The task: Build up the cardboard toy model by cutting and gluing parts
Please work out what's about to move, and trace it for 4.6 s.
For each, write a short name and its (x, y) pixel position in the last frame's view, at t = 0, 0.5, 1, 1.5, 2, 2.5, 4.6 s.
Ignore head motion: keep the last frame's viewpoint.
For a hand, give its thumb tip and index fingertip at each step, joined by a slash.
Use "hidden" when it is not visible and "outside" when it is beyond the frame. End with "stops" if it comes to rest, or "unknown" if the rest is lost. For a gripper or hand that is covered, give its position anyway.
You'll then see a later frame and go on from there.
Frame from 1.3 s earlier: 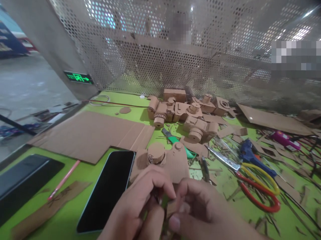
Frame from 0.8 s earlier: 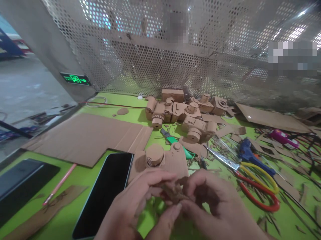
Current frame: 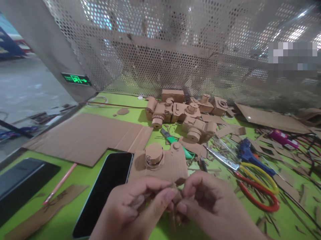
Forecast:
small cardboard strip: (177, 195) (173, 193) (173, 192) (174, 197) (174, 198) (174, 194) (183, 194)
left hand: (175, 192)/(176, 194) (174, 184)/(170, 187) (177, 188)/(170, 187) (177, 186)/(171, 191) (175, 184)/(169, 189) (188, 180)/(180, 187) unknown
right hand: (171, 211)/(186, 204) (175, 207)/(174, 210) (174, 198)/(176, 217) (175, 205)/(174, 219) (172, 215)/(175, 222) (173, 204)/(176, 219) (183, 188)/(184, 188)

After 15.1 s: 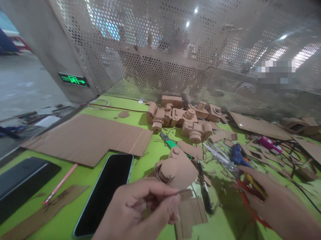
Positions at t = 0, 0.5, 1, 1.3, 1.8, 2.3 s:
small cardboard strip: (183, 192) (190, 177) (195, 166) (182, 161) (179, 162) (177, 163)
unfinished cardboard camera model: (174, 172) (174, 172) (168, 172) (164, 164) (163, 161) (161, 161)
right hand: (244, 183)/(237, 171) (237, 193)/(228, 179) (199, 170)/(199, 170) (188, 165)/(183, 166) (184, 171)/(182, 178) (181, 163)/(176, 162)

